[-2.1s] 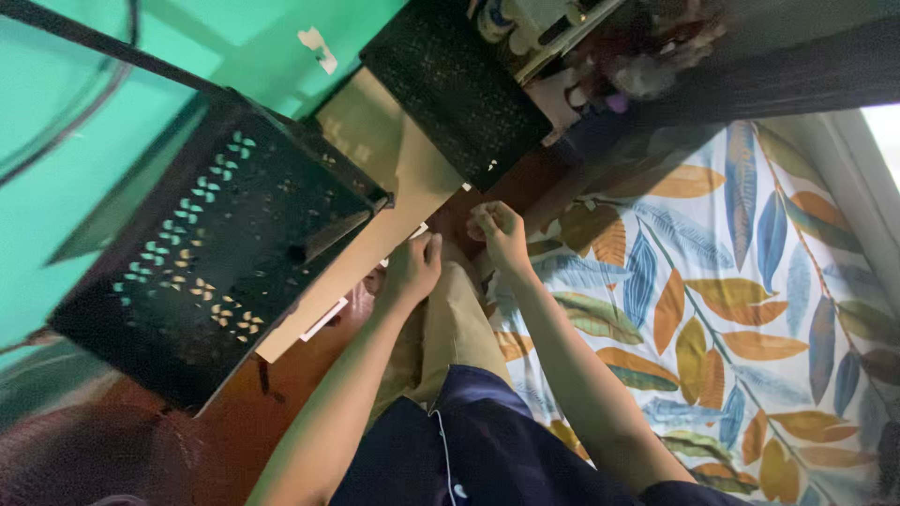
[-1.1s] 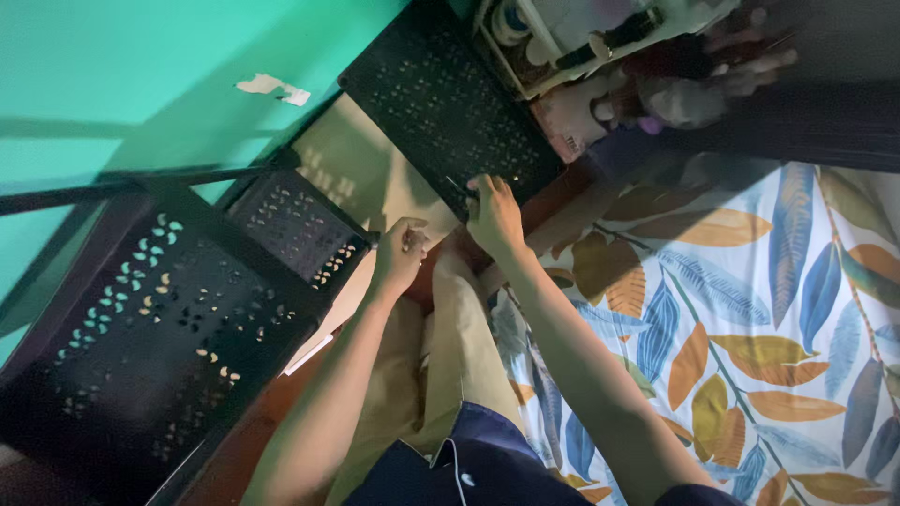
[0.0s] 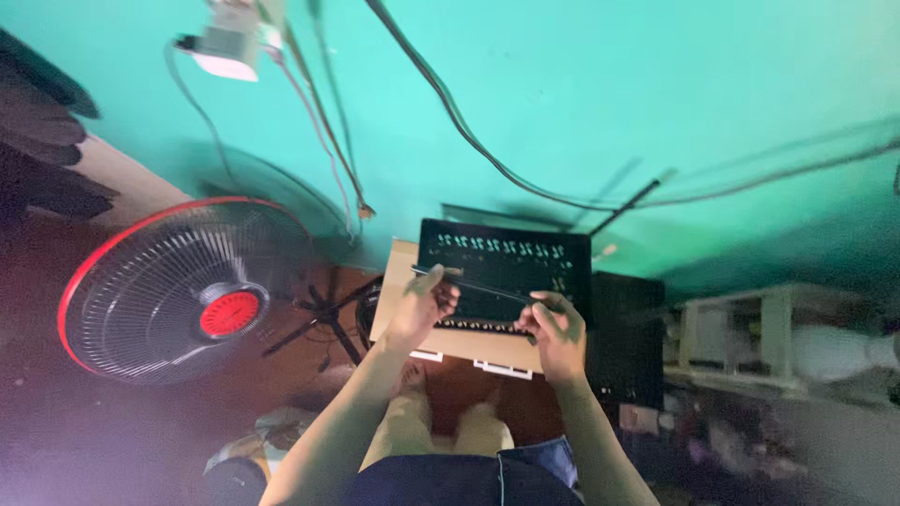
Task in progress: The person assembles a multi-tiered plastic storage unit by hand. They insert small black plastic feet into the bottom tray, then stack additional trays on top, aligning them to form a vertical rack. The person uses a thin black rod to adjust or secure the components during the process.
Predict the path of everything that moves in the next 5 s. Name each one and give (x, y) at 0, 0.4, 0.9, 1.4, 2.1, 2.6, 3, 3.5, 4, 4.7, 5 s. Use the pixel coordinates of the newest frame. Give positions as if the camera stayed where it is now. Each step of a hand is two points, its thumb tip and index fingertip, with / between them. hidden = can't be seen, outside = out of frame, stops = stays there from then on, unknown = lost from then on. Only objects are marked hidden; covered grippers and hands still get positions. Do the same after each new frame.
thin black rod: (475, 287) (491, 245) (496, 227) (469, 204) (426, 193) (426, 198) (426, 198) (427, 198) (428, 197) (431, 204) (433, 207)
black tiered plastic rack: (502, 277) (502, 277) (497, 284) (498, 293) (501, 292) (504, 287) (508, 288) stops
left hand: (437, 267)/(455, 279) (400, 235)/(410, 242) (421, 260)/(411, 227) (424, 261)/(417, 231) (424, 259)/(418, 231) (426, 254)/(419, 225) (429, 258)/(421, 229) stops
right hand: (538, 308)/(534, 298) (462, 237)/(457, 233) (450, 218)/(449, 221) (438, 208)/(448, 213) (403, 200)/(415, 186) (424, 160)/(440, 182) (430, 154)/(429, 185) (429, 158)/(424, 189) (433, 162)/(428, 188) (439, 164)/(430, 194) (436, 161)/(452, 187)

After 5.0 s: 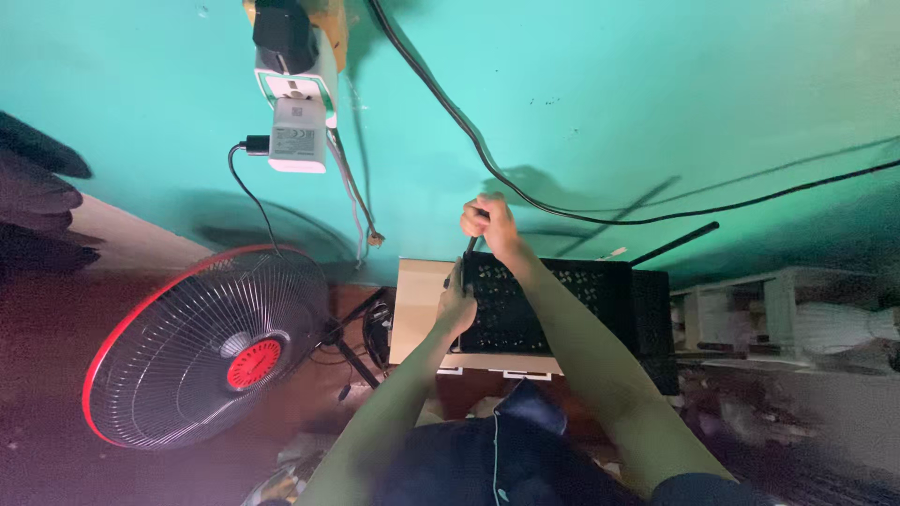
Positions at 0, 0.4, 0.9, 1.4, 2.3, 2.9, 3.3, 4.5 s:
thin black rod: hidden hidden hidden hidden hidden hidden (659, 385) (547, 383)
black tiered plastic rack: (544, 305) (541, 307) (554, 315) (557, 325) stops
left hand: (468, 287)/(454, 259) (472, 283)/(460, 254) (531, 300)/(527, 274) (626, 433)/(621, 432) (638, 392)/(637, 393) (628, 382)/(627, 384) (627, 384)/(628, 386) (527, 367)/(532, 356)
right hand: (480, 197)/(493, 219) (522, 241)/(513, 230) (631, 376)/(615, 373) (658, 436)/(645, 433) (656, 399)/(671, 383) (652, 383)/(668, 381) (662, 382)/(667, 382) (583, 415)/(583, 401)

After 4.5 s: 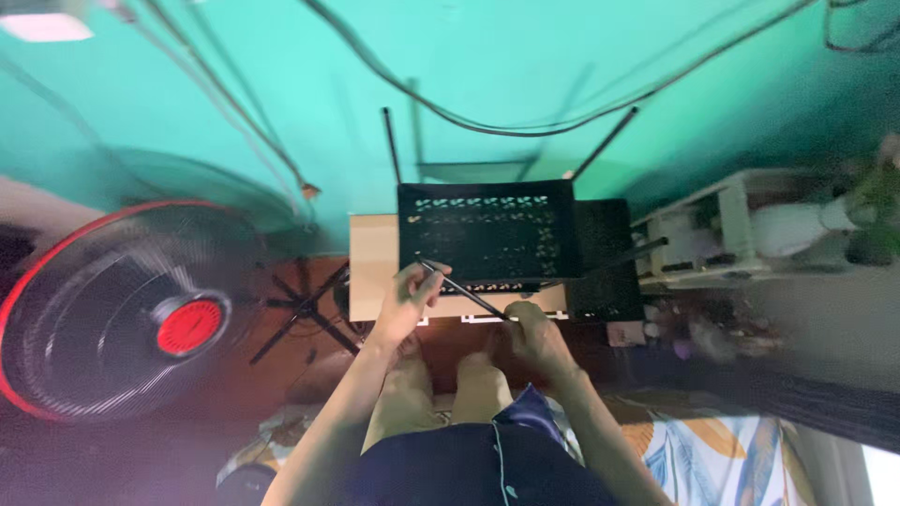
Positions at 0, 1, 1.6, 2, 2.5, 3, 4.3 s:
thin black rod: (467, 294) (486, 248) (432, 258) (410, 272) (400, 275) (389, 271) (390, 280)
left hand: (440, 276)/(448, 267) (381, 259)/(391, 262) (395, 266)/(401, 265) (395, 266)/(405, 270) (398, 271)/(407, 275) stops
right hand: (510, 324)/(510, 310) (454, 252)/(451, 254) (400, 273)/(405, 269) (381, 282)/(385, 276) (377, 294)/(372, 281) (364, 277)/(365, 268) (388, 254)/(383, 275)

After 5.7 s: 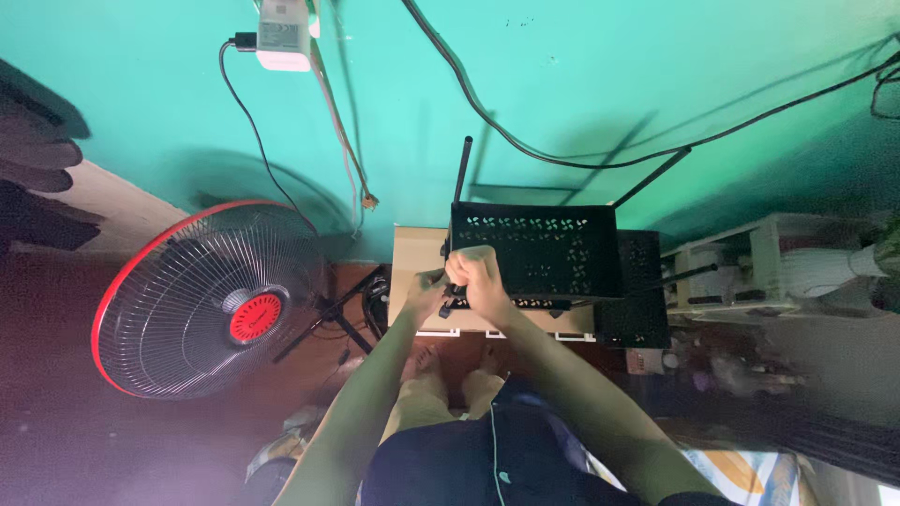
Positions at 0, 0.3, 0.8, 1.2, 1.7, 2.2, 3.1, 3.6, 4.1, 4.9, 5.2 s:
thin black rod: (456, 287) (458, 285) (456, 279) (476, 274) stops
black perforated plastic tray: (637, 290) (637, 290) (637, 290) (637, 290) (637, 290) (637, 290) (632, 299) (662, 342) (691, 361) (585, 209) (575, 189)
black tiered plastic rack: (534, 253) (535, 253) (536, 247) (537, 276) stops
left hand: (448, 278)/(453, 276) (454, 273)/(458, 284) (454, 271)/(460, 275) (452, 269)/(453, 271) (486, 328)/(475, 351) (575, 363)/(572, 369) (593, 354)/(589, 359) (601, 350)/(598, 355) (597, 330)/(590, 323) (484, 253)/(472, 215) (474, 216)/(463, 195)
right hand: (461, 256)/(473, 276) (474, 255)/(465, 280) (465, 256)/(487, 265) (518, 266)/(494, 259) (634, 361)/(613, 359) (649, 393)/(639, 390) (625, 365)/(615, 368) (651, 419)/(642, 417) (701, 461)/(696, 477) (767, 291)/(755, 310) (747, 247)/(739, 263)

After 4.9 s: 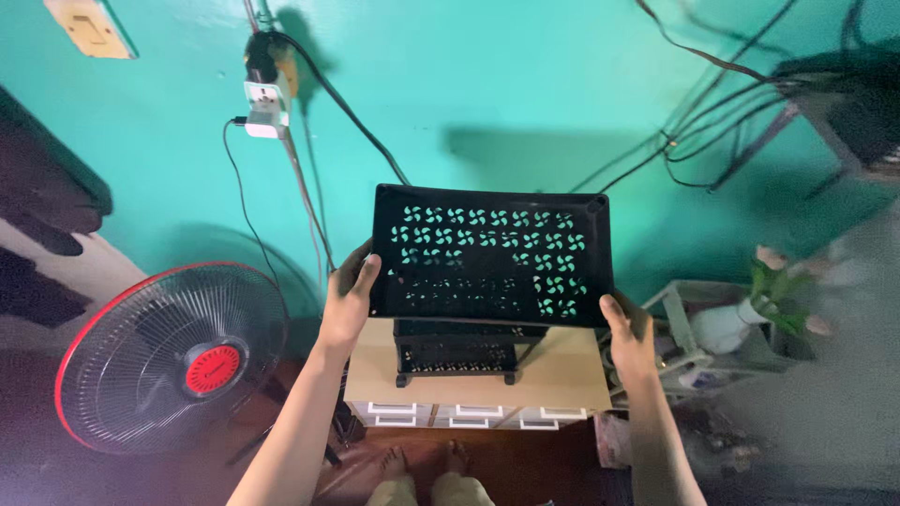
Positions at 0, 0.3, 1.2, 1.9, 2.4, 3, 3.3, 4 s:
black perforated plastic tray: (491, 256) (486, 245) (485, 260) (512, 254) (506, 251) (506, 256) (485, 254) (480, 270)
left hand: (376, 256)/(378, 239) (378, 240)/(378, 232) (371, 245)/(380, 231) (397, 298)/(397, 282) (399, 304)/(394, 298) (401, 265)/(377, 236) (541, 269)/(545, 244) (591, 308)/(595, 296)
right hand: (607, 296)/(611, 318) (595, 268)/(600, 285) (574, 281)/(573, 282) (607, 272)/(607, 283) (599, 264)/(587, 277) (614, 283)/(615, 284) (614, 281)/(590, 275) (589, 326)/(588, 318)

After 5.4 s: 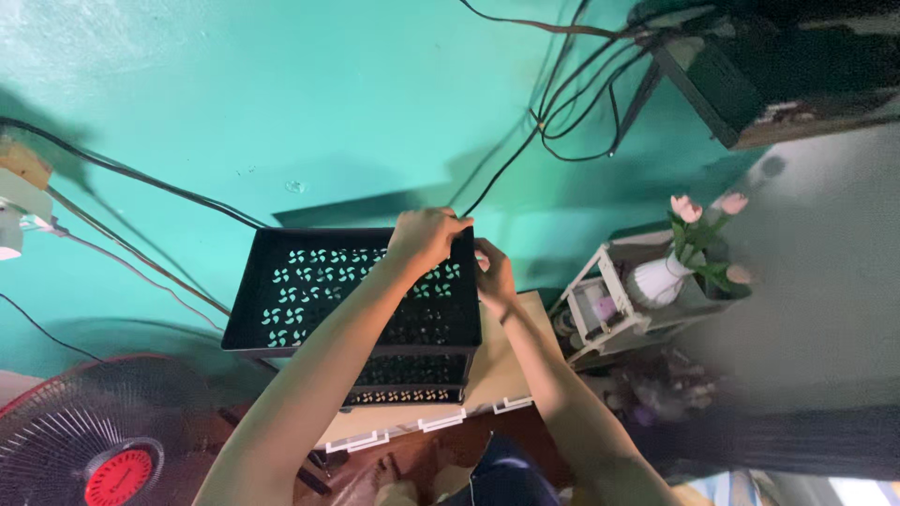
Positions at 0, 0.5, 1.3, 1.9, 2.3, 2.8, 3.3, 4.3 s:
black perforated plastic tray: (359, 290) (350, 290) (351, 294) (328, 301) (329, 307) (317, 323) (300, 312) (308, 296)
left hand: (452, 232)/(472, 222) (441, 232)/(466, 221) (448, 235)/(460, 223) (217, 252)/(207, 233) (184, 290)/(209, 275) (215, 304)/(220, 291) (195, 290)/(199, 276) (336, 323)/(330, 287)
right hand: (463, 259)/(460, 247) (457, 258)/(455, 244) (474, 245)/(467, 231) (436, 255)/(429, 209) (291, 255)/(268, 221) (191, 298)/(145, 294) (181, 289)/(128, 265) (381, 259)/(390, 209)

